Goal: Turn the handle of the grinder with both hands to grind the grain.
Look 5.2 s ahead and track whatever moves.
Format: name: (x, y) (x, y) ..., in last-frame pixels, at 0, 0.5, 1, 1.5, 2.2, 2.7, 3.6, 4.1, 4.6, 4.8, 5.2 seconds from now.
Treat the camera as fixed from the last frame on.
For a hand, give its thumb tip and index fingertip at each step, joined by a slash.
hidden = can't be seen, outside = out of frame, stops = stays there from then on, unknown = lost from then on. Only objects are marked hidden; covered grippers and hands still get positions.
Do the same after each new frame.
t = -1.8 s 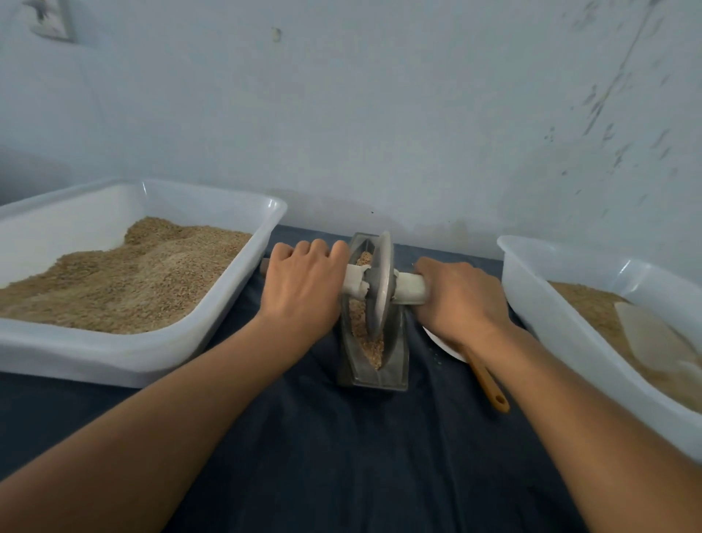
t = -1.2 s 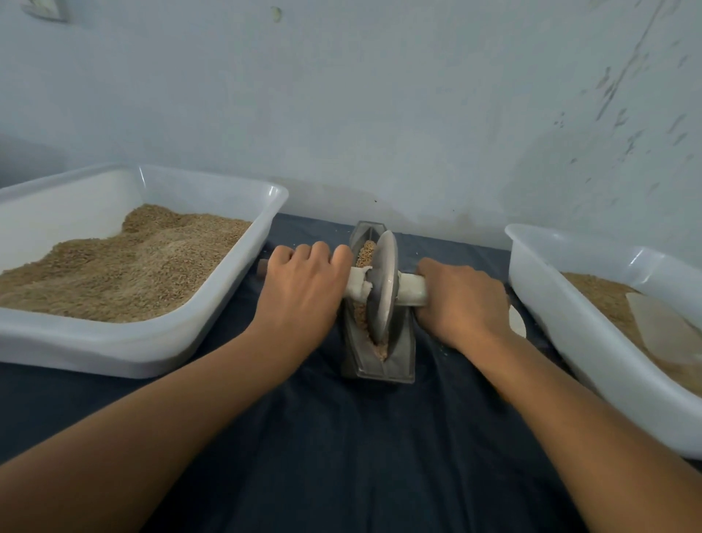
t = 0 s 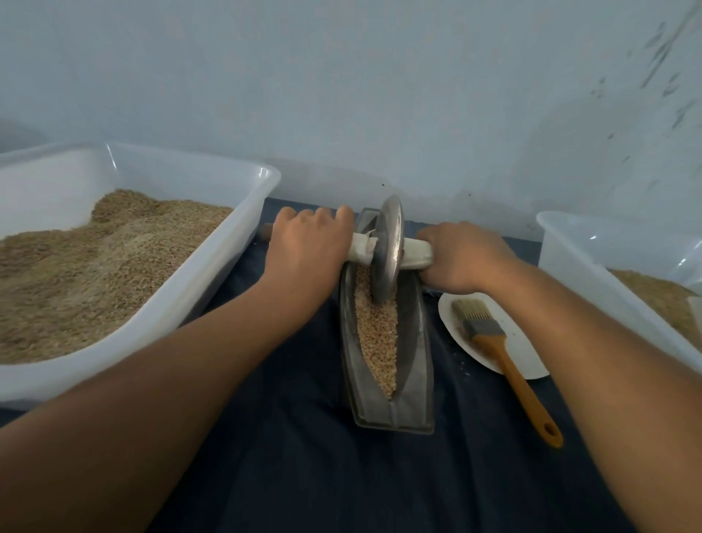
metal grinding wheel with handles: (387, 251) (390, 273) (392, 279) (388, 262) (389, 251) (391, 271) (383, 270) (384, 255) (386, 275) (391, 282) (390, 281)
left hand: (325, 239)/(336, 227) (320, 264)/(331, 254) (315, 274)/(333, 260) (332, 257)/(338, 243) (336, 238)/(336, 233) (324, 268)/(336, 252) (341, 268)/(342, 253) (326, 250)/(332, 242) (326, 267)/(331, 259) (330, 273)/(336, 263) (319, 278)/(337, 253)
right hand: (421, 275)/(424, 266) (425, 289)/(436, 275) (425, 295)/(438, 280) (420, 281)/(428, 272) (421, 281)/(424, 273) (427, 285)/(437, 277) (426, 290)/(435, 281) (421, 287)/(422, 279) (427, 290)/(431, 283) (432, 296)/(442, 287) (435, 294)/(447, 285)

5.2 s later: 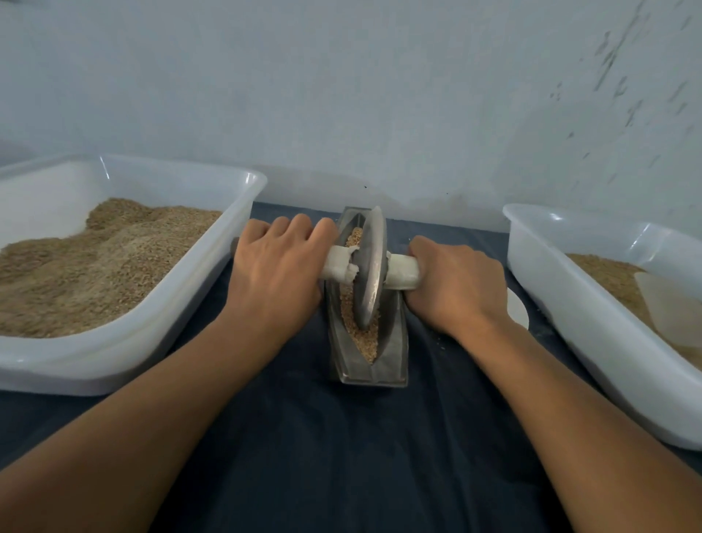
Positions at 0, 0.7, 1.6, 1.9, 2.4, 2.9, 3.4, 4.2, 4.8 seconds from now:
metal grinding wheel with handles: (371, 268) (370, 268) (371, 246) (371, 257) (372, 272) (382, 265) (373, 261) (373, 247) (370, 269)
left hand: (307, 268)/(321, 245) (309, 271)/(318, 255) (319, 232)/(321, 230) (311, 247)/(320, 239) (305, 265)/(317, 253) (315, 260)/(331, 240) (318, 259)/(322, 247) (315, 238)/(320, 236) (304, 276)/(315, 258)
right hand: (412, 279)/(422, 270) (411, 277)/(412, 267) (401, 276)/(402, 268) (407, 274)/(408, 269) (411, 282)/(422, 274) (433, 277)/(438, 265) (407, 277)/(408, 269) (402, 274)/(396, 267) (406, 283)/(409, 273)

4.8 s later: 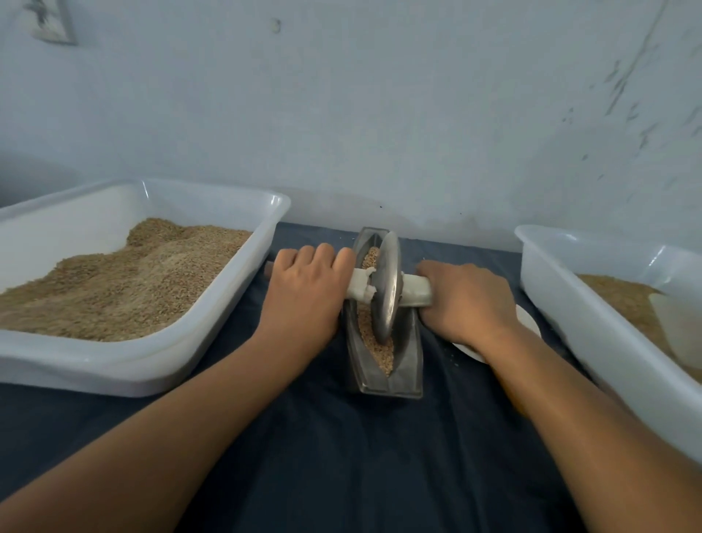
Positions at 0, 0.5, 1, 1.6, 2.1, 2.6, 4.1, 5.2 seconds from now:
metal grinding wheel with handles: (386, 287) (387, 298) (393, 294) (385, 269) (386, 272) (391, 292) (387, 257) (388, 291)
left hand: (325, 293)/(335, 276) (320, 309)/(329, 289) (328, 290)/(338, 280) (332, 262)/(338, 258) (332, 265)/(341, 259) (321, 288)/(337, 277) (341, 248)/(342, 236) (318, 283)/(337, 276)
right hand: (421, 301)/(424, 291) (428, 309)/(437, 295) (422, 305)/(428, 292) (416, 297)/(414, 289) (419, 292)/(419, 289) (424, 307)/(431, 295) (413, 291)/(405, 272) (422, 310)/(430, 296)

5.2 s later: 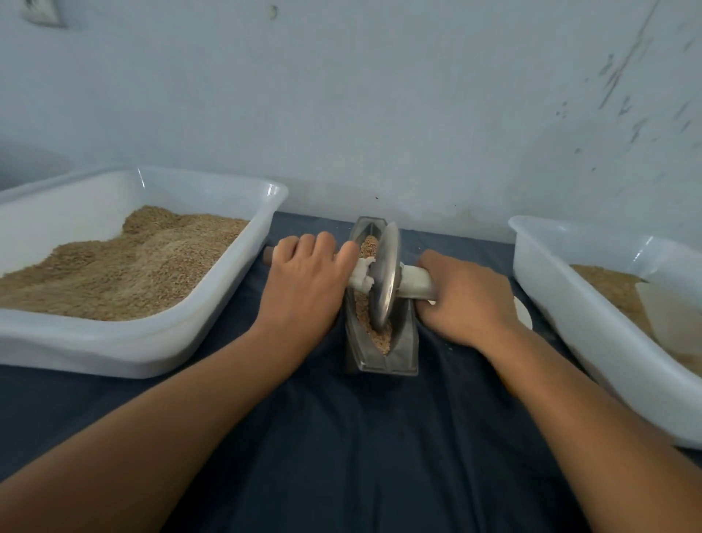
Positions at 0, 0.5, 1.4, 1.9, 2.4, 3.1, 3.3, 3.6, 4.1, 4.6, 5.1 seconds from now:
metal grinding wheel with handles: (385, 277) (389, 280) (383, 254) (385, 271) (389, 275) (379, 276) (381, 271) (381, 258) (383, 248) (385, 269) (388, 279)
left hand: (317, 269)/(335, 262) (321, 272)/(338, 261) (338, 240)/(340, 235) (325, 266)/(338, 254) (319, 267)/(341, 251) (323, 280)/(336, 255) (331, 277)/(339, 251) (335, 254)/(340, 239) (333, 234)/(339, 225) (329, 262)/(341, 248) (325, 277)/(342, 256)
right hand: (417, 296)/(426, 282) (419, 297)/(428, 284) (411, 278)/(413, 274) (415, 284)/(423, 277) (425, 288)/(434, 279) (421, 283)/(426, 273) (418, 277)/(420, 268) (413, 276)/(412, 266) (406, 284)/(406, 270) (415, 282)/(420, 273) (419, 293)/(425, 282)

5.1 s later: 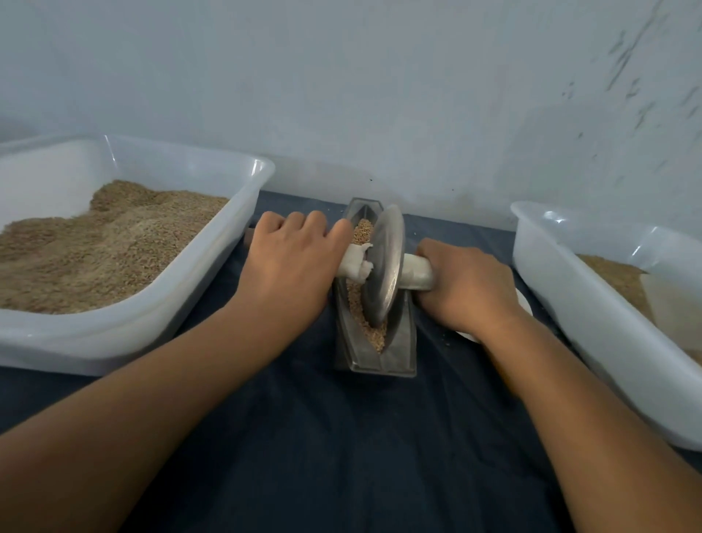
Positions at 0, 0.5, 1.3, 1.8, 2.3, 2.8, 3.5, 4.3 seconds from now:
metal grinding wheel with handles: (384, 266) (378, 242) (377, 242) (382, 262) (380, 259) (378, 237) (378, 245) (380, 264)
left hand: (315, 263)/(334, 240) (324, 233)/(329, 216) (325, 230)/(333, 217) (314, 262)/(333, 238) (319, 261)/(332, 239) (329, 229)/(338, 200) (326, 236)/(337, 214) (316, 262)/(333, 236)
right hand: (416, 282)/(423, 270) (406, 263)/(408, 251) (408, 261)/(411, 253) (411, 284)/(418, 265) (409, 278)/(416, 261) (403, 261)/(403, 238) (407, 262)/(409, 257) (416, 277)/(415, 260)

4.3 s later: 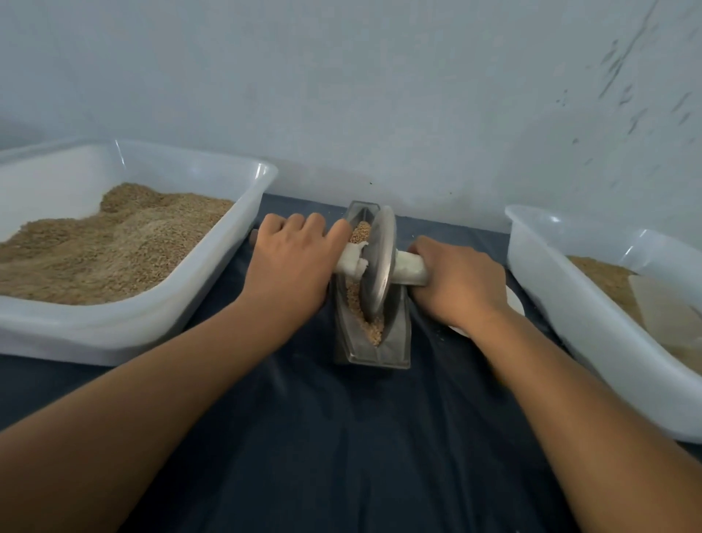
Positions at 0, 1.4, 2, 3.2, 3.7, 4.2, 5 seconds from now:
metal grinding wheel with handles: (378, 264) (377, 253) (375, 263) (374, 246) (372, 254) (388, 251) (378, 258)
left hand: (317, 262)/(334, 237) (326, 243)/(333, 228) (311, 254)/(327, 242) (304, 235)/(333, 217) (307, 238)/(331, 224) (308, 252)/(341, 184) (329, 261)/(343, 223)
right hand: (412, 277)/(413, 260) (405, 270)/(398, 234) (419, 273)/(409, 253) (427, 259)/(418, 245) (420, 261)/(412, 251) (435, 265)/(426, 241) (412, 275)/(409, 256)

